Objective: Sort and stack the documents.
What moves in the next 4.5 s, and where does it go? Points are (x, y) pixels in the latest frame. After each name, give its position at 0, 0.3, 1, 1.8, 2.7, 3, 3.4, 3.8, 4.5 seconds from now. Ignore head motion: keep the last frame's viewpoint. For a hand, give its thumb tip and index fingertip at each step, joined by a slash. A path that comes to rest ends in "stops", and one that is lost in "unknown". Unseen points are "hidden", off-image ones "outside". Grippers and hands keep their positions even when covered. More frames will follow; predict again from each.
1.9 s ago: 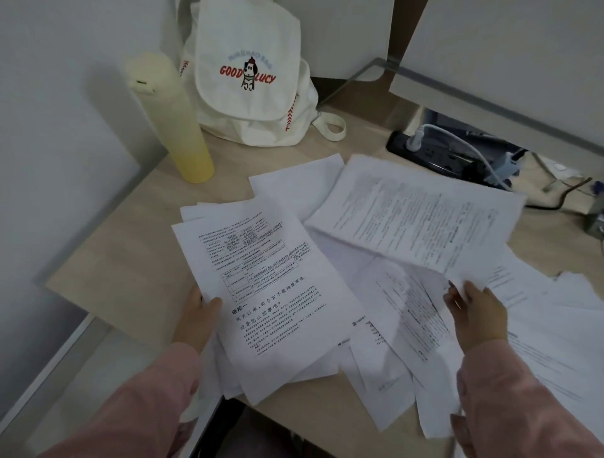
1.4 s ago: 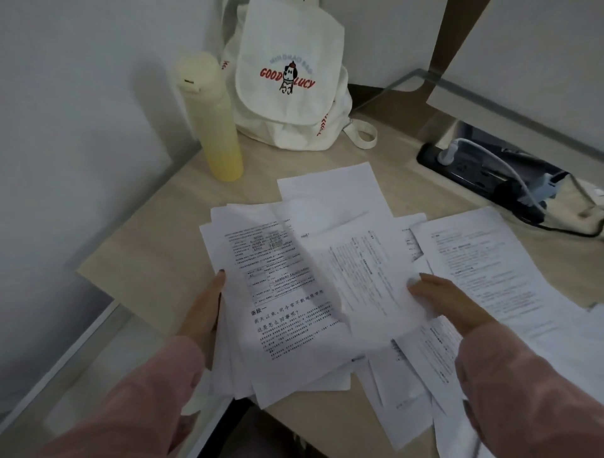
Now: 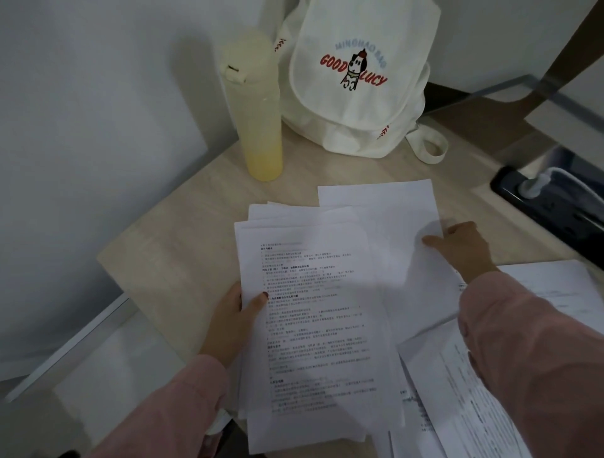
stack of printed documents: (313, 321) (313, 323) (311, 330) (312, 351) (304, 345) (309, 329) (313, 320) (355, 249) (387, 291)
printed text sheet: (316, 330) (315, 327) (313, 334) (312, 358) hidden hidden hidden hidden hidden
sheet with boxed text: (396, 250) (408, 248) (548, 289) (389, 306) (281, 315) (300, 333) (308, 321) (351, 267) (391, 306)
left hand: (266, 293)/(269, 278) (266, 293)/(265, 278) (258, 304)/(262, 284) (257, 312)/(268, 303) (261, 297)/(260, 286) (261, 306)/(255, 285) (272, 305)/(270, 281) (275, 270)/(274, 241) (300, 261)/(300, 215)
right hand: (420, 238)/(449, 236) (445, 232)/(449, 239) (535, 274)/(524, 264) (433, 343)/(426, 346) (351, 291)/(354, 280) (377, 306)/(383, 304) (381, 314)/(395, 300) (423, 284)/(417, 254) (445, 304)/(443, 292)

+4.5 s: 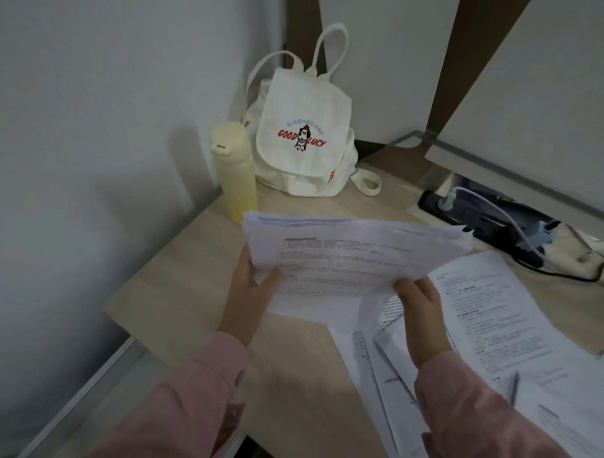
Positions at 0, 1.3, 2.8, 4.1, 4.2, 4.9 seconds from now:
stack of printed documents: (344, 269) (539, 437) outside stops
sheet with boxed text: (344, 269) (539, 437) outside stops
bunch of densely printed papers: (373, 364) (373, 364) (438, 384) (368, 338) (369, 340) (362, 390)
printed text sheet: (396, 349) (396, 349) (443, 367) (455, 343) (441, 332) (372, 328)
left hand: (286, 266)/(281, 236) (492, 388)/(509, 388) (376, 380)/(357, 348) (309, 312)/(308, 302) (309, 315)/(309, 304) (306, 316)/(313, 322)
right hand: (391, 284)/(386, 273) outside (460, 418)/(471, 381) (458, 360)/(447, 361) (440, 344)/(428, 355) (436, 366)/(453, 352)

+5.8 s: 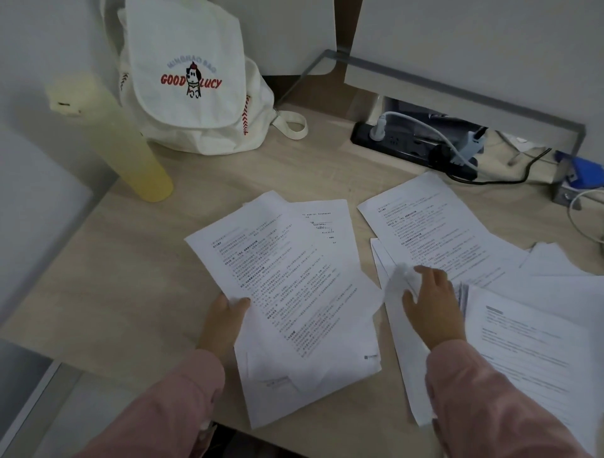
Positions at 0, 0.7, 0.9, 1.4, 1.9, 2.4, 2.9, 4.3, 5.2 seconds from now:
stack of printed documents: (528, 359) (528, 359) (528, 359) (528, 359) (528, 359) (528, 359) (528, 359) hidden (517, 397)
bunch of densely printed papers: (307, 316) (297, 312) (297, 311) (297, 306) (301, 305) (300, 254) (320, 211) (526, 407) (529, 401)
printed text sheet: (283, 283) (289, 294) (290, 292) (228, 247) (225, 247) (227, 179) hidden hidden hidden
printed text sheet: (429, 231) (430, 234) (420, 228) (307, 287) (306, 296) (311, 249) (321, 213) (512, 402) (510, 394)
left hand: (248, 298)/(247, 288) (247, 298)/(246, 279) (246, 299)/(246, 281) (258, 272)/(255, 264) (260, 291)/(247, 273) (256, 260)/(256, 237) (261, 230)/(258, 203) (478, 365)/(473, 358) (484, 367)/(479, 353)
right hand: (408, 292)/(416, 271) (423, 281)/(427, 281) (413, 266)/(415, 272) (281, 311)/(282, 318) (361, 286)/(360, 274) (351, 266)/(354, 253) (376, 225)/(383, 193) (575, 418)/(588, 442) (578, 405)/(571, 395)

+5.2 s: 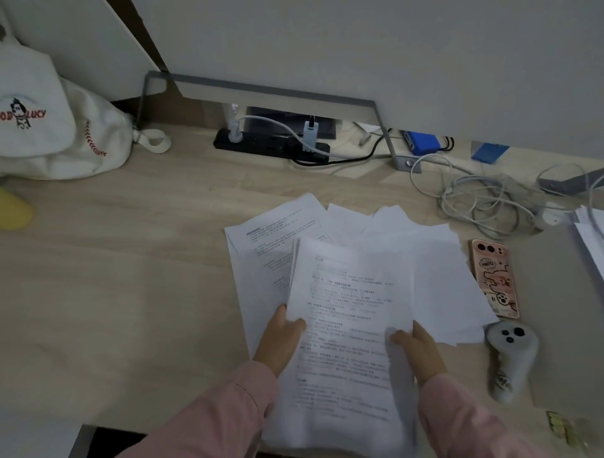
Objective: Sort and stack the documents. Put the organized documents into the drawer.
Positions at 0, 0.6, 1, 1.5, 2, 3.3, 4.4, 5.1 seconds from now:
stack of printed documents: (347, 340) (310, 251) (192, 291) (132, 304) (114, 302) stops
bunch of densely printed papers: (347, 340) (308, 251) (181, 289) (114, 300) hidden hidden hidden hidden
printed text sheet: (347, 340) (316, 252) (200, 292) (137, 305) (114, 302) stops
sheets with boxed text: (269, 250) (269, 250) (269, 250) (269, 250) (269, 250) (258, 177) (299, 301) (302, 294)
left hand: (304, 318)/(307, 307) (241, 271)/(244, 255) (132, 274)/(125, 259) (69, 292)/(67, 276) (157, 271)/(161, 251) (229, 242)/(236, 225) (260, 308)/(242, 304) (260, 294)/(257, 296)
right hand: (391, 335)/(386, 327) (341, 282)/(339, 265) (229, 286)/(224, 271) (160, 296)/(156, 289) (307, 275)/(311, 266) (358, 292)/(362, 253) (348, 311)/(346, 321) (353, 329)/(330, 314)

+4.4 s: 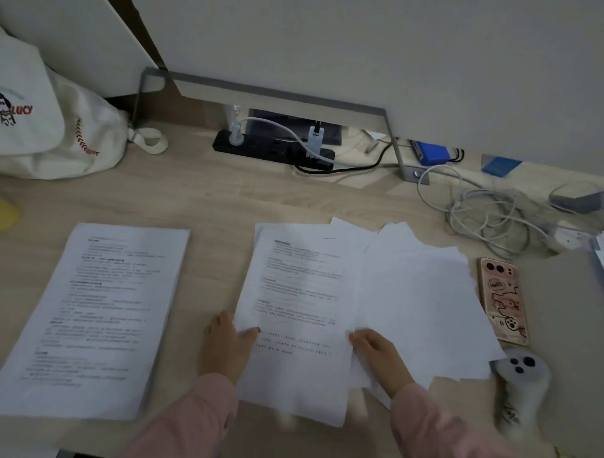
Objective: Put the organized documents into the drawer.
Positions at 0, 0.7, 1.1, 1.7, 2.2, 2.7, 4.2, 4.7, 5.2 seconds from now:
sheets with boxed text: (297, 316) (302, 308) (301, 295) (276, 301) (268, 303) (264, 310) (258, 327) (259, 331) (265, 345)
printed text sheet: (425, 312) (425, 312) (425, 312) (402, 315) (394, 282) (365, 237) (346, 252) (360, 263) (331, 270)
left hand: (256, 326)/(237, 320) (256, 312)/(253, 313) (256, 318)/(256, 314) (229, 320)/(230, 309) (224, 322)/(226, 310) (223, 327)/(222, 312) (216, 349)/(220, 335) (219, 351)/(223, 335) (220, 355)/(224, 340)
right hand: (349, 334)/(347, 345) (355, 356)/(331, 338) (358, 352)/(336, 334) (384, 279)/(392, 250) (422, 238)/(426, 246) (366, 268)/(366, 274) (380, 245)/(370, 251) (396, 295)/(388, 293) (377, 309)/(372, 313)

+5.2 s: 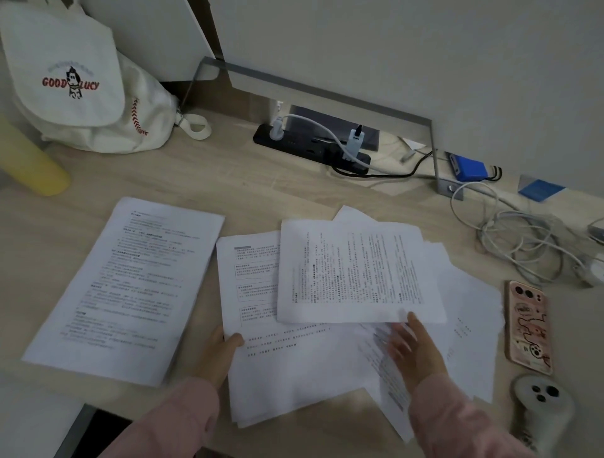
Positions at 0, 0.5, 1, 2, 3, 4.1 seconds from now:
sheets with boxed text: (288, 335) (288, 331) (290, 327) (289, 327) (281, 326) (274, 313)
printed text sheet: (359, 272) (351, 272) (360, 257) (347, 287) (283, 326) (272, 313)
loose printed sheets: (453, 326) (453, 326) (453, 326) (453, 326) (453, 326) (417, 288)
left hand: (243, 340)/(247, 326) (243, 340)/(254, 330) (241, 342)/(251, 331) (244, 346)/(252, 336) (246, 336)/(248, 321) (233, 322)/(230, 294)
right hand: (402, 317)/(395, 319) (386, 326)/(392, 286) (407, 297)/(409, 299) (379, 311)/(381, 312) (367, 306)/(363, 277) (424, 237)/(427, 239)

